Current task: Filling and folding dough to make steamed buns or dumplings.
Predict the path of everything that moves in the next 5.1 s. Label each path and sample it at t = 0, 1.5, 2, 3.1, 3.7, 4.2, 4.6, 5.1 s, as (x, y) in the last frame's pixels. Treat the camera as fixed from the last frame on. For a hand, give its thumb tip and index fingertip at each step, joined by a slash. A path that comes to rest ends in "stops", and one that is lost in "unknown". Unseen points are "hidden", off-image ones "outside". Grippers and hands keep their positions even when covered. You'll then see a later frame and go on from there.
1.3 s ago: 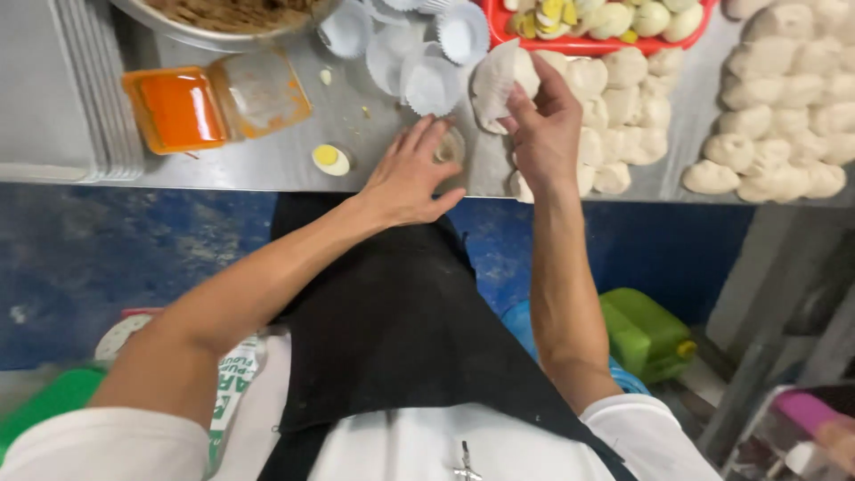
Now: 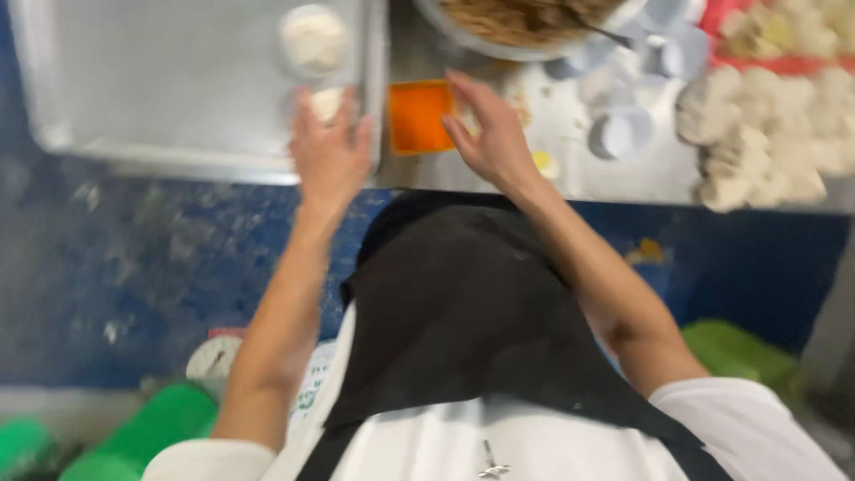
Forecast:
small white bun in paper liner: (327, 106) (343, 153) stops
white bun dough: hidden (656, 143) (577, 160) (461, 134) (437, 81) outside (456, 36) (515, 18)
metal spoon: (597, 28) hidden hidden outside outside outside outside outside
left hand: (368, 124)/(350, 91) (596, 28)/outside (598, 16)/outside (441, 112)/(457, 106) (438, 71)/(437, 53) outside (441, 23)/(452, 4) outside
right hand: (445, 121)/(449, 75) (680, 63)/outside (643, 108)/outside (601, 23)/(610, 17) outside (564, 38)/outside outside (575, 26)/(560, 14)

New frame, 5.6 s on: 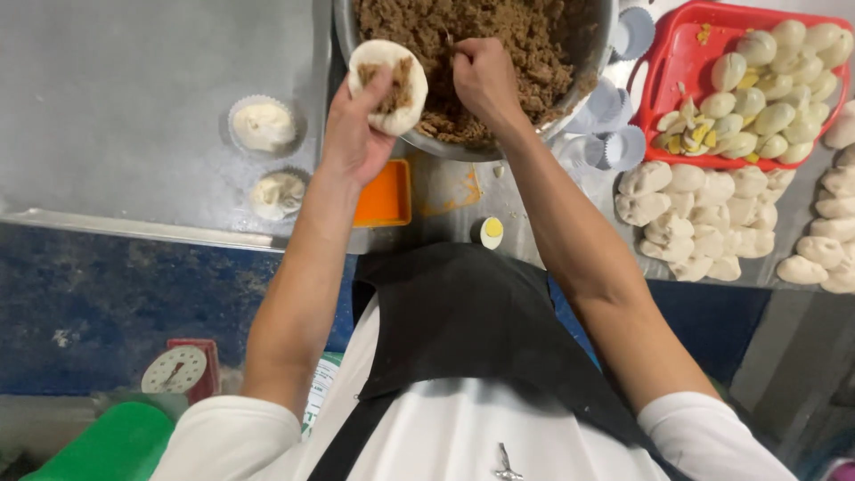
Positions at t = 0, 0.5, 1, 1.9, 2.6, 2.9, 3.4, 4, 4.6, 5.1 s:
white bun dough: (387, 87) (410, 81) (433, 74) (441, 101) (431, 104) (434, 112) (435, 142) (476, 204) (500, 192) (498, 190)
metal spoon: (452, 51) (457, 52) (474, 74) (499, 104) (485, 131) (509, 114) (526, 118) stops
cut boiled egg: (492, 232) (492, 232) (492, 232) (492, 232) (492, 232) (492, 232) (482, 227) (509, 218) (519, 232) (519, 232)
left hand: (378, 70)/(389, 57) (391, 54)/(411, 49) (440, 61)/(439, 44) (447, 87)/(447, 68) (442, 98)/(437, 78) (435, 103)/(432, 80) (436, 130)/(440, 112) (492, 202)/(494, 194) (506, 182)/(515, 173) (503, 189)/(514, 164)
right hand: (465, 51)/(459, 37) (481, 78)/(462, 65) (488, 119)/(487, 85) (507, 144)/(506, 108) (499, 164)/(496, 127) (515, 130)/(513, 101) (493, 227)/(501, 215) (499, 215)/(504, 210) (515, 205)/(525, 190) (538, 190)/(544, 173)

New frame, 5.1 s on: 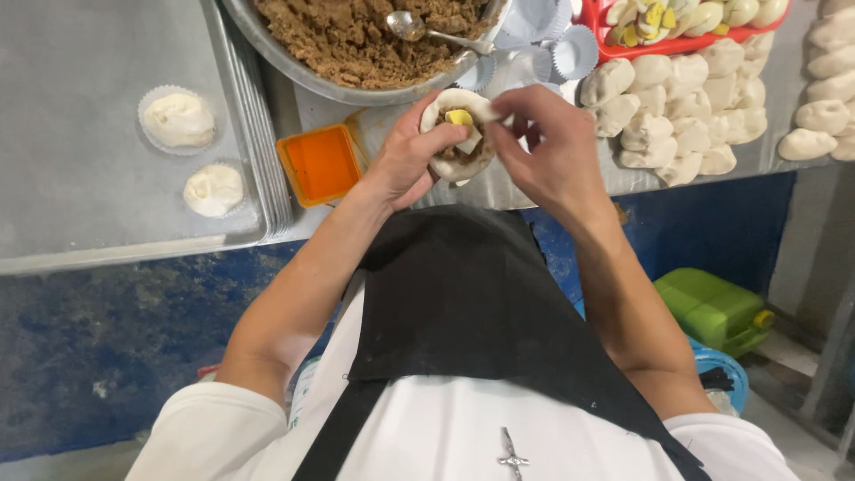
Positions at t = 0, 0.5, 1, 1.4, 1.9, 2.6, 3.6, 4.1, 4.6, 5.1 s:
white bun dough: (458, 134) (466, 76) (478, 84) (478, 94) (493, 105) (494, 121) (494, 90) (473, 92) (468, 110) (485, 101)
small piece of boiled egg: (462, 128) (454, 72) (465, 82) (472, 88) (486, 99) hidden hidden hidden hidden hidden
left hand: (465, 132)/(473, 102) (456, 81)/(450, 46) (466, 88)/(465, 51) (474, 96)/(475, 61) (489, 114)/(504, 69) (481, 137)/(519, 100) (455, 88)/(475, 53) (423, 103)/(460, 50) (431, 95)/(488, 78) (404, 73)/(470, 63)
right hand: (500, 124)/(502, 101) (482, 125)/(497, 100) (501, 111)/(518, 98) (512, 116)/(523, 100) (522, 112)/(532, 95) (509, 139)/(520, 109) (509, 107)/(525, 93) (509, 96)/(514, 79) (499, 116)/(515, 91) (499, 111)/(516, 97)

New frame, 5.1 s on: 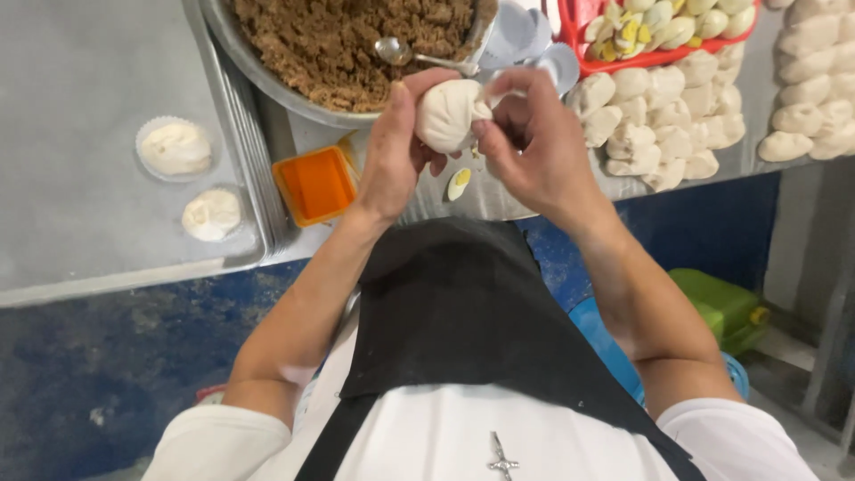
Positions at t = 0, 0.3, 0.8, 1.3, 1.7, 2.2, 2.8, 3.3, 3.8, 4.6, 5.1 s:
white bun dough: (452, 115) (451, 120) (458, 126) (465, 135) (533, 188) (496, 152) (593, 164) stops
white bun dough: hidden hidden hidden hidden hidden (616, 144) (610, 142) (658, 134) (636, 146) (632, 152) (590, 98)
stack of white paper liners: (529, 147) (529, 147) (529, 147) (529, 147) (529, 147) (514, 140) (503, 135) (508, 155) hidden hidden (515, 165)
white paper liner: hidden hidden hidden hidden hidden (485, 162) (590, 173) stops
left hand: (384, 89)/(449, 76) (401, 87)/(460, 88) (414, 108)/(462, 86) (412, 103)/(466, 105) (443, 141)/(447, 131) (460, 107)/(485, 122) (460, 115)/(463, 121) (477, 122)/(472, 139) (594, 74)/(617, 119) (628, 63)/(663, 93) outside
right hand: (480, 120)/(496, 106) (466, 133)/(474, 118) (475, 131)/(486, 100) (472, 159)/(483, 132) (508, 206)/(527, 176) (479, 161)/(483, 133) (577, 146)/(603, 134) (668, 135)/(684, 118) (672, 149)/(687, 116) (639, 147)/(642, 134) (633, 38)/outside

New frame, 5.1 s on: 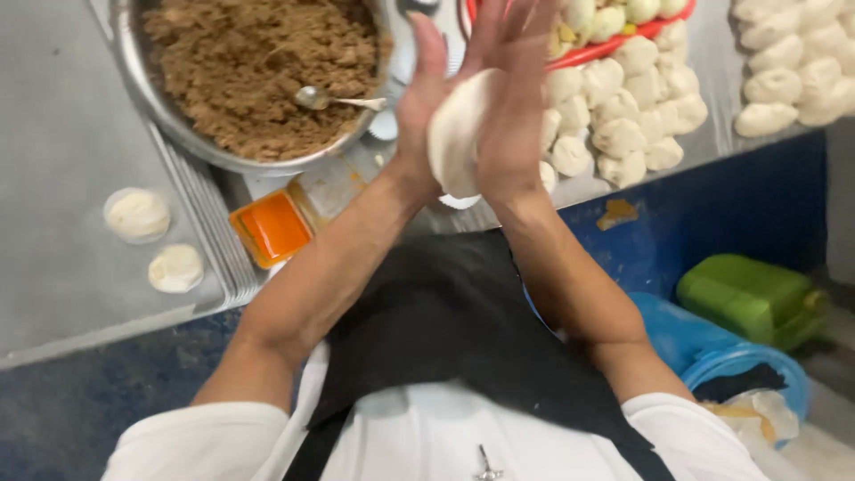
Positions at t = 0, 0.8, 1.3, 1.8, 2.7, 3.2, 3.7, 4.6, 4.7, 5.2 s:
white bun dough: (461, 131) (365, 190) (278, 200) (249, 197) (263, 90) (219, 147) (252, 135) (261, 131) (268, 134) (275, 133)
metal spoon: (338, 100) (338, 100) (352, 97) (335, 75) (299, 99) (316, 97) (333, 94) (297, 124) (296, 130) (340, 114)
left hand: (407, 23)/outside (379, 184)/(396, 182) (274, 186)/(299, 167) (267, 196)/(268, 170) (239, 82)/(268, 64) (222, 138)/(228, 120) (253, 130)/(265, 108) (281, 124)/(278, 106) (291, 130)/(286, 108) (285, 127)/(291, 107)
right hand: (480, 73)/outside (396, 149)/(399, 132) (381, 91)/(384, 79) (349, 78)/(359, 80) (320, 115)/(315, 113) (330, 82)/(326, 78) (353, 108)/(340, 102) (338, 154)/(317, 125) (333, 165)/(309, 140) (368, 149)/(355, 131)

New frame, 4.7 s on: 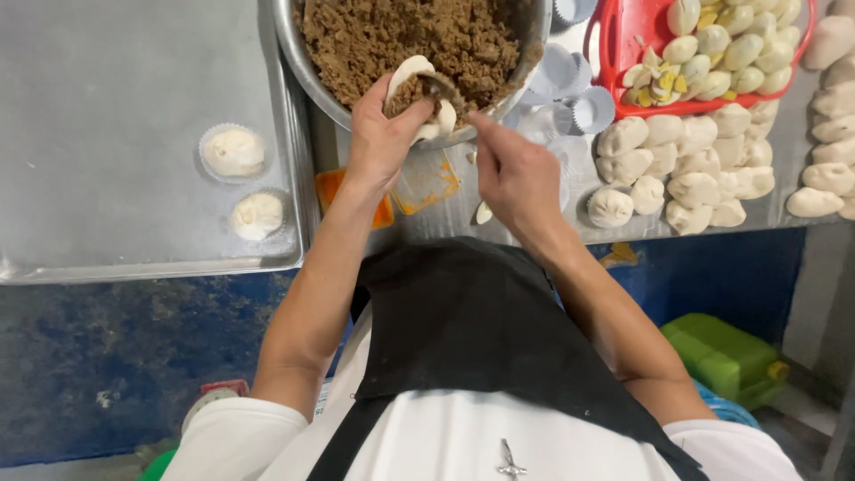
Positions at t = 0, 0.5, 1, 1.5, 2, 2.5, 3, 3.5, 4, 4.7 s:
white bun dough: (419, 99) (424, 101) (422, 95) (421, 100) (425, 107) (426, 108) (428, 111) (420, 113) (423, 112) (427, 119)
metal spoon: (457, 104) (485, 101) (483, 105) (475, 103) (467, 113) (469, 111) (478, 106) (479, 107) (472, 108) (483, 111)
left hand: (430, 101)/(427, 79) (426, 97)/(430, 80) (431, 98)/(426, 72) (416, 91)/(424, 77) (428, 99)/(425, 81) (429, 101)/(425, 80) (416, 98)/(428, 84) (418, 104)/(420, 86) (412, 103)/(421, 86) (425, 123)/(426, 96)
right hand: (480, 146)/(470, 117) (502, 141)/(494, 120) (502, 151)/(497, 125) (496, 144)/(491, 117) (488, 149)/(480, 124) (491, 143)/(488, 120) (499, 141)/(493, 116) (500, 144)/(492, 124) (496, 144)/(489, 122) (507, 126)/(508, 94)

